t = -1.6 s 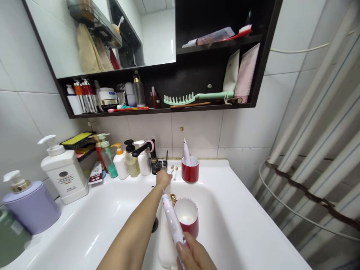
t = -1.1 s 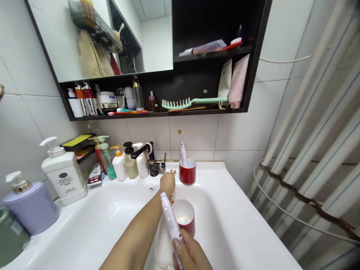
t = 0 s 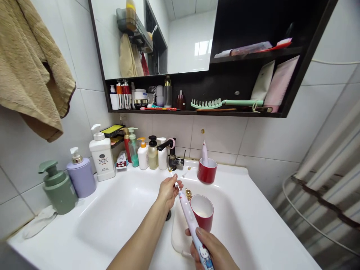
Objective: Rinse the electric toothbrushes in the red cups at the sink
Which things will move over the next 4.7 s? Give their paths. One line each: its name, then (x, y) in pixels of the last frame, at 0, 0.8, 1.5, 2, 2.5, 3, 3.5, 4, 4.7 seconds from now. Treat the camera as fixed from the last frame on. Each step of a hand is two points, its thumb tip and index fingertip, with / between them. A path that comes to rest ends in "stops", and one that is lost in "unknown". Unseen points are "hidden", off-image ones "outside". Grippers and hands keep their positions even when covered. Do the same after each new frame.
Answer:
Hello Kitty electric toothbrush handle: (193, 228) (195, 231) (197, 231) (198, 233) (208, 209) (205, 198) (235, 182) (242, 165) (240, 163)
plain pink-blue electric toothbrush handle: (205, 155) (205, 155) (205, 155) (205, 155) (205, 155) (205, 155) (205, 155) (205, 155) (204, 174)
red cup with gold ornament: (202, 213) (202, 213) (202, 213) (202, 213) (202, 213) (203, 221) (234, 204) (242, 185) (239, 180)
red cup with gold ornament: (207, 171) (207, 171) (207, 171) (207, 171) (207, 171) (207, 171) (207, 171) (207, 171) (208, 194)
toothbrush head with yellow bristles: (175, 182) (181, 174) (184, 173) (184, 171) (217, 157) (206, 165) (236, 148) (245, 140) (243, 140)
toothbrush head with pale orange bristles: (203, 135) (203, 135) (203, 135) (203, 135) (203, 135) (203, 135) (203, 135) (203, 135) (202, 147)
left hand: (178, 174)/(176, 179) (185, 177)/(187, 185) (188, 180)/(189, 186) (190, 178)/(190, 184) (193, 186)/(196, 188) (200, 224)/(204, 221) (233, 205)/(234, 204) (242, 182)/(243, 179) (207, 196)/(208, 194)
right hand: (197, 224)/(187, 232) (196, 227)/(188, 228) (199, 224)/(188, 227) (200, 223)/(188, 227) (206, 201)/(198, 201) (203, 198)/(200, 196) (235, 181)/(231, 178) (244, 166)/(243, 164) (214, 181)/(214, 175)

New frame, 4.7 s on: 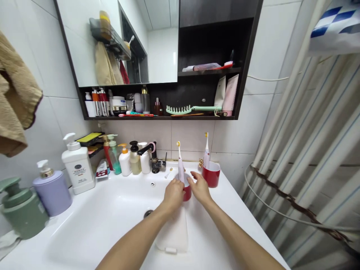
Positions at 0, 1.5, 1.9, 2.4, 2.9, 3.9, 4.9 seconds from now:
plain pink-blue electric toothbrush handle: (181, 173) (178, 226) (177, 223) (171, 219) (173, 214) (174, 215) (170, 225)
red cup with gold ornament: (186, 190) (181, 206) stops
toothbrush head with yellow bristles: (169, 173) (169, 173) (169, 173) (169, 173) (169, 172) (169, 172) (157, 179)
toothbrush head with pale orange bristles: (179, 149) (161, 179) (160, 179) (159, 178) (173, 170) (171, 175) (171, 175)
left hand: (183, 191)/(184, 190) (167, 187)/(168, 188) (166, 188)/(167, 188) (164, 185)/(165, 186) (173, 172)/(172, 174) (170, 177)/(167, 174) (160, 180)/(159, 180)
right hand: (189, 177)/(189, 172) (172, 214)/(170, 219) (172, 214)/(170, 220) (170, 219)/(168, 222) (171, 215)/(168, 212) (172, 218)/(170, 212) (168, 220)/(167, 226)

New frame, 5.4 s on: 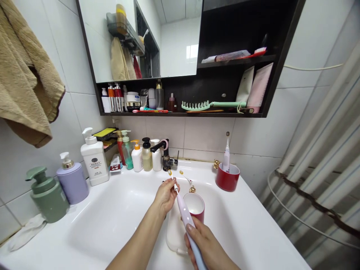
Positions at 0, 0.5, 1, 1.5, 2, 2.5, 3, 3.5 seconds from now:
plain pink-blue electric toothbrush handle: (189, 228) (191, 226) (193, 227) (201, 192) (197, 195) (213, 161) (211, 159) (209, 155)
red cup with gold ornament: (195, 208) (195, 208) (195, 208) (195, 208) (197, 218) (207, 178) (208, 170) (208, 170)
toothbrush head with yellow bristles: (172, 178) (178, 177) (181, 176) (212, 148) (196, 167) (217, 138) (215, 142) (211, 137)
left hand: (176, 179)/(174, 180) (183, 181)/(182, 186) (187, 183)/(186, 188) (189, 188)/(189, 186) (193, 218)/(198, 217) (204, 177)/(207, 177) (205, 168)/(207, 169) (206, 168)/(208, 168)
right hand: (186, 221)/(184, 227) (187, 221)/(185, 224) (190, 216)/(188, 224) (199, 186)/(196, 187) (195, 194)/(193, 196) (212, 174)/(213, 167) (210, 169)/(212, 162) (207, 147)/(207, 145)

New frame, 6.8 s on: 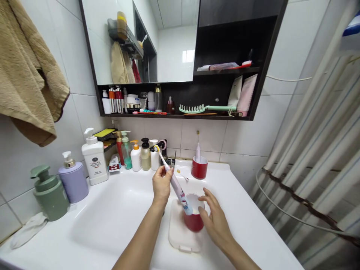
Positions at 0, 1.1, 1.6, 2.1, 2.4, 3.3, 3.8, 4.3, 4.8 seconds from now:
Hello Kitty electric toothbrush handle: (180, 194) (184, 218) (183, 214) (184, 206) (184, 206) (183, 216) stops
toothbrush head with yellow bristles: (161, 156) (168, 173) (170, 177) (176, 169) stops
toothbrush head with pale orange bristles: (182, 175) (182, 175) (182, 175) (182, 175) (184, 170) (168, 174) (166, 169) (169, 169) (175, 170)
left hand: (173, 169)/(171, 168) (173, 179)/(173, 180) (174, 181)/(175, 183) (181, 172)/(180, 173) (183, 171)/(180, 172) (169, 173)/(170, 176) (169, 174)/(169, 178) (174, 175)/(174, 180) (178, 176)/(180, 183)
right hand: (200, 207)/(196, 199) (181, 211)/(180, 217) (181, 215)/(178, 215) (184, 214)/(180, 208) (184, 214)/(180, 207) (181, 215)/(177, 217) (181, 212)/(175, 212) (181, 211)/(176, 214) (183, 211)/(178, 214)

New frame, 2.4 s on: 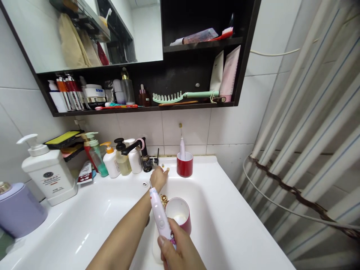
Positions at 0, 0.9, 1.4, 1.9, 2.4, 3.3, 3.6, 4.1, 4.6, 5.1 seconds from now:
Hello Kitty electric toothbrush handle: (162, 222) (161, 235) (163, 235) (161, 236) (163, 238) (162, 243) (180, 188) (181, 198) (212, 159) (211, 156)
red cup with gold ornament: (179, 215) (179, 215) (179, 215) (179, 215) (179, 215) (179, 215) (179, 225) (184, 223) (212, 180) (209, 174)
toothbrush head with pale orange bristles: (167, 171) (142, 183) (140, 178) (142, 177) (149, 178) (148, 175) (186, 145) (182, 166) (216, 135) (215, 133)
left hand: (167, 172)/(164, 173) (144, 181)/(145, 184) (143, 182)/(143, 187) (148, 184)/(150, 190) (153, 185)/(156, 193) (151, 184)/(157, 191) (168, 220)/(171, 214) (178, 234)/(181, 230) (210, 181)/(212, 178) (185, 167)/(186, 166)
right hand: (159, 237)/(157, 224) (154, 240)/(152, 239) (154, 237)/(152, 231) (154, 235)/(152, 234) (156, 235)/(154, 235) (158, 228)/(151, 229) (174, 189)/(173, 186) (179, 200)/(177, 202) (208, 160)/(206, 158) (210, 156)/(208, 155)

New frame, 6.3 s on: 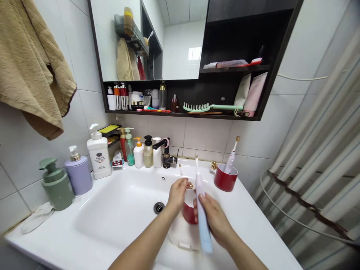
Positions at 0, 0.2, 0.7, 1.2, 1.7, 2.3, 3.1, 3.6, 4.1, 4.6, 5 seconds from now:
plain pink-blue electric toothbrush handle: (202, 214) (194, 224) (188, 220) (187, 219) (187, 220) (186, 222) (186, 210) (189, 210) (185, 218) (187, 218) (188, 220)
toothbrush head with yellow bristles: (197, 163) (180, 174) (174, 174) (173, 175) (172, 175) (167, 175) (188, 167) (186, 170) stops
toothbrush head with yellow bristles: (181, 169) (181, 169) (181, 169) (181, 169) (181, 169) (181, 169) hidden hidden (169, 175) (172, 173) (174, 175)
left hand: (187, 182)/(191, 184) (183, 178)/(187, 183) (178, 179)/(180, 183) (178, 180)/(179, 183) (176, 180)/(177, 182) (169, 178)/(171, 180) (190, 169)/(187, 169) unknown
right hand: (201, 193)/(196, 201) (189, 207)/(186, 219) (183, 212)/(180, 211) (184, 211)/(181, 212) (183, 210)/(180, 213) (183, 218)/(182, 222) (187, 211)/(184, 205) (188, 209)/(184, 206) (181, 217)/(179, 213) (183, 215)/(180, 210) (184, 213)/(181, 210)

